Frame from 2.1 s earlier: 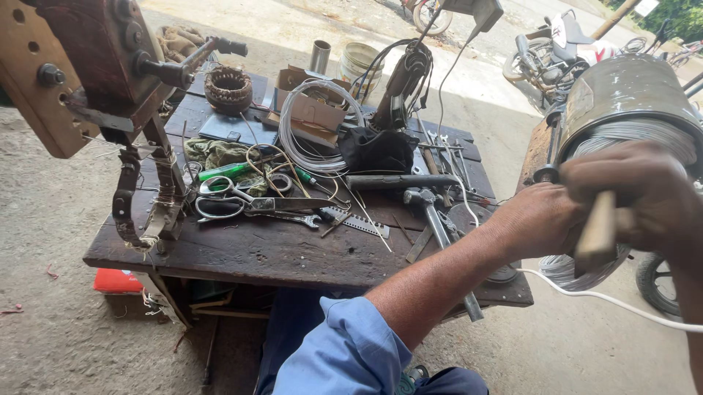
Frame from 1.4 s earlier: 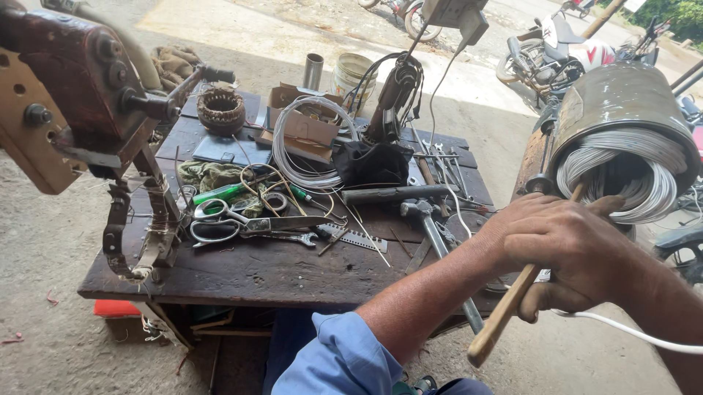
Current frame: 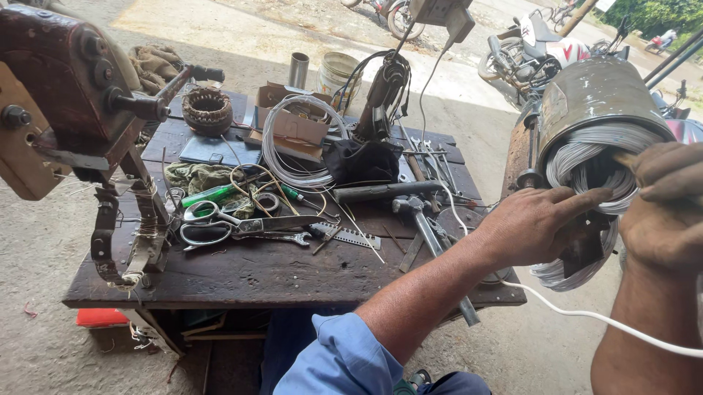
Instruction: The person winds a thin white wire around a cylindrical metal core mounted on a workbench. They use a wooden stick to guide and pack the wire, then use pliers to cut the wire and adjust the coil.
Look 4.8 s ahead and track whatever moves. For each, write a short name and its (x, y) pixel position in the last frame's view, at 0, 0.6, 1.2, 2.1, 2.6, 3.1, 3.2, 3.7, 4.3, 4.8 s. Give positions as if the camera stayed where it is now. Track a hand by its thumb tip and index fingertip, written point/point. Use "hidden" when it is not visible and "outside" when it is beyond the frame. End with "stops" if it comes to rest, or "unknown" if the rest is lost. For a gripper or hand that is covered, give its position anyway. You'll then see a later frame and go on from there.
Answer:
wooden stick: (661, 176) (655, 169) (673, 195) (666, 172) (643, 176) (676, 170) (669, 165) (664, 177) (662, 167) (666, 183)
left hand: (598, 232)/(623, 181) (609, 222)/(624, 171) (608, 224)/(619, 186) (610, 222)/(627, 171) (601, 218)/(611, 176) (608, 231)/(635, 178) (606, 228)/(635, 174) (602, 226)/(628, 171) (587, 231)/(619, 175) (599, 232)/(628, 179)
right hand: outside/(648, 198) (656, 184)/(614, 179) (691, 212)/outside (691, 207)/(635, 178) (639, 205)/(605, 183) outside/(689, 206) (701, 199)/(677, 195) (666, 188)/(620, 172) (664, 178)/(619, 176) (692, 230)/(692, 224)

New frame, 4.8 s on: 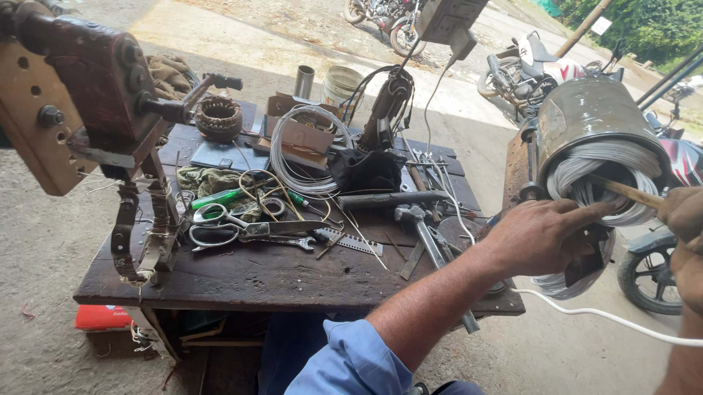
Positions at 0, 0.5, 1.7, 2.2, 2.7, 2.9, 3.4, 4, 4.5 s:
wooden stick: (662, 204) (665, 184) (655, 161) (678, 179) (663, 179) (663, 179) (668, 195) (662, 201) (658, 202)
left hand: (597, 251)/(625, 199) (615, 232)/(617, 197) (606, 232)/(607, 204) (609, 230)/(609, 203) (612, 231)/(622, 194) (611, 232)/(623, 193) (610, 231)/(621, 190) (601, 229)/(604, 193) (589, 233)/(595, 201)
right hand: (688, 252)/(689, 246) outside/(691, 226) outside/(668, 178) outside/(688, 204) outside/(669, 190) outside/(665, 191) (687, 218)/(632, 195) (699, 253)/(650, 226) outside/(659, 228)

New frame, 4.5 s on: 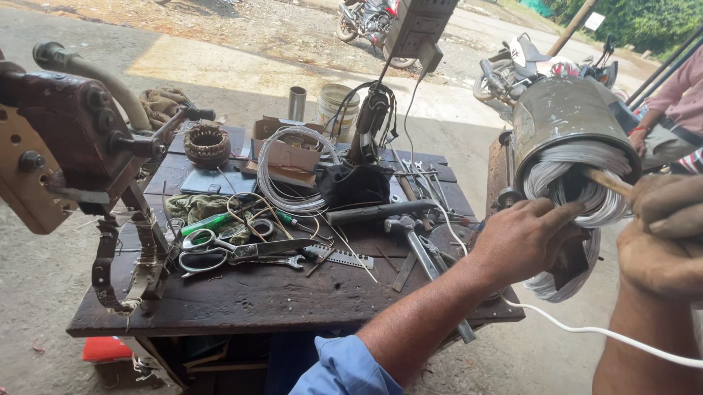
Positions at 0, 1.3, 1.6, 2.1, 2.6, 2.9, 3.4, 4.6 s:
wooden stick: (646, 200) (645, 230) (660, 214) (643, 202) (636, 226) (649, 207) (647, 207) (652, 219)
left hand: (580, 236)/(584, 203) (556, 232)/(568, 205) (561, 235)/(572, 206) (553, 238)/(570, 207) (557, 233)/(567, 206) (559, 236)/(571, 205) (567, 242)/(573, 207) (572, 238)/(569, 208)
right hand: outside/(652, 227) outside/(681, 272) outside/(675, 249) (679, 239)/(620, 196) (698, 299)/(666, 268) (689, 269)/(670, 250) (702, 251)/(643, 213) outside/(689, 252)

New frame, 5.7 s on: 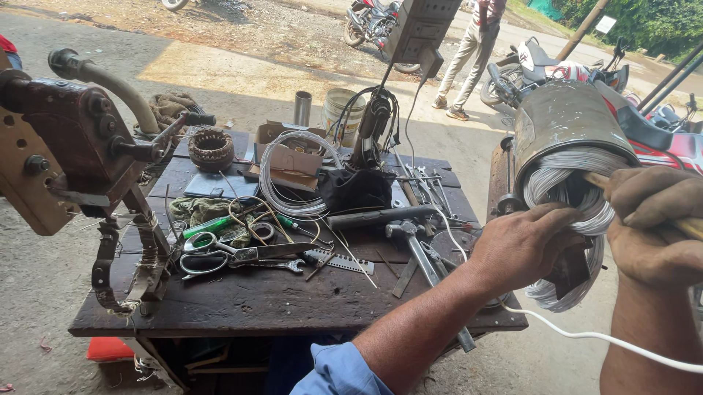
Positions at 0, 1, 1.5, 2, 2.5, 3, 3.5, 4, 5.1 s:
wooden stick: (650, 207) (654, 210) (656, 204) (652, 202) (669, 228) (658, 217) (655, 210) (656, 204) (653, 255)
left hand: (581, 242)/(577, 215) (589, 246)/(592, 213) (588, 247)/(588, 215) (585, 247)/(586, 215) (583, 244)/(579, 213) stops
right hand: outside/(635, 212) (670, 262)/(683, 244) outside/(648, 211) (689, 241)/(620, 203) outside outside/(639, 213) (683, 235)/(618, 211) outside/(696, 237) (652, 228)/(609, 219)

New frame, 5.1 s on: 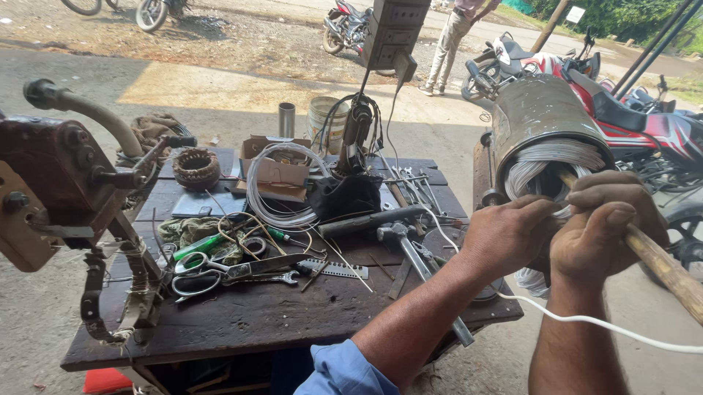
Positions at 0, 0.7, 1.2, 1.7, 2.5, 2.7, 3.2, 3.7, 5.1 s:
wooden stick: (631, 235) (637, 264) (623, 274) (621, 256) (643, 215) (645, 208) (649, 237) (641, 235) (650, 247)
left hand: (560, 226)/(559, 203) (559, 227)/(558, 204) (554, 231)/(553, 204) (552, 238)/(557, 203) (558, 234)/(561, 203) (561, 232)/(559, 203) (564, 225)/(559, 203) (558, 227)/(557, 203) (558, 219)/(552, 199)
right hand: (626, 209)/(587, 204) (683, 257)/(627, 250) (692, 297)/(604, 280) (648, 242)/(608, 240) (673, 195)/(623, 223) (683, 190)/(644, 221) outside/(682, 276) (659, 206)/(609, 221) outside/(639, 255)

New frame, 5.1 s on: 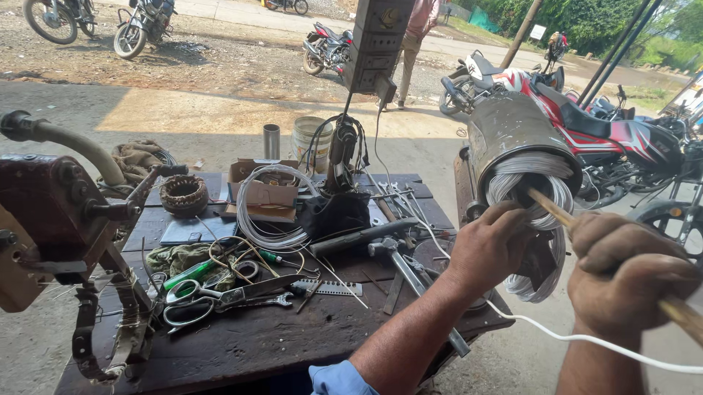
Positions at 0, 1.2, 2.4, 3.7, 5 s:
wooden stick: (615, 258) (612, 283) (577, 225) (571, 202) (613, 240)
left hand: (534, 233)/(527, 213) (523, 232)/(520, 216) (530, 248)/(530, 219) (535, 250)/(533, 220) (546, 242)/(537, 216)
right hand: (671, 265)/(607, 265) outside/(617, 315) (617, 222)/(567, 234) (589, 190)/(557, 214) (646, 291)/(616, 271)

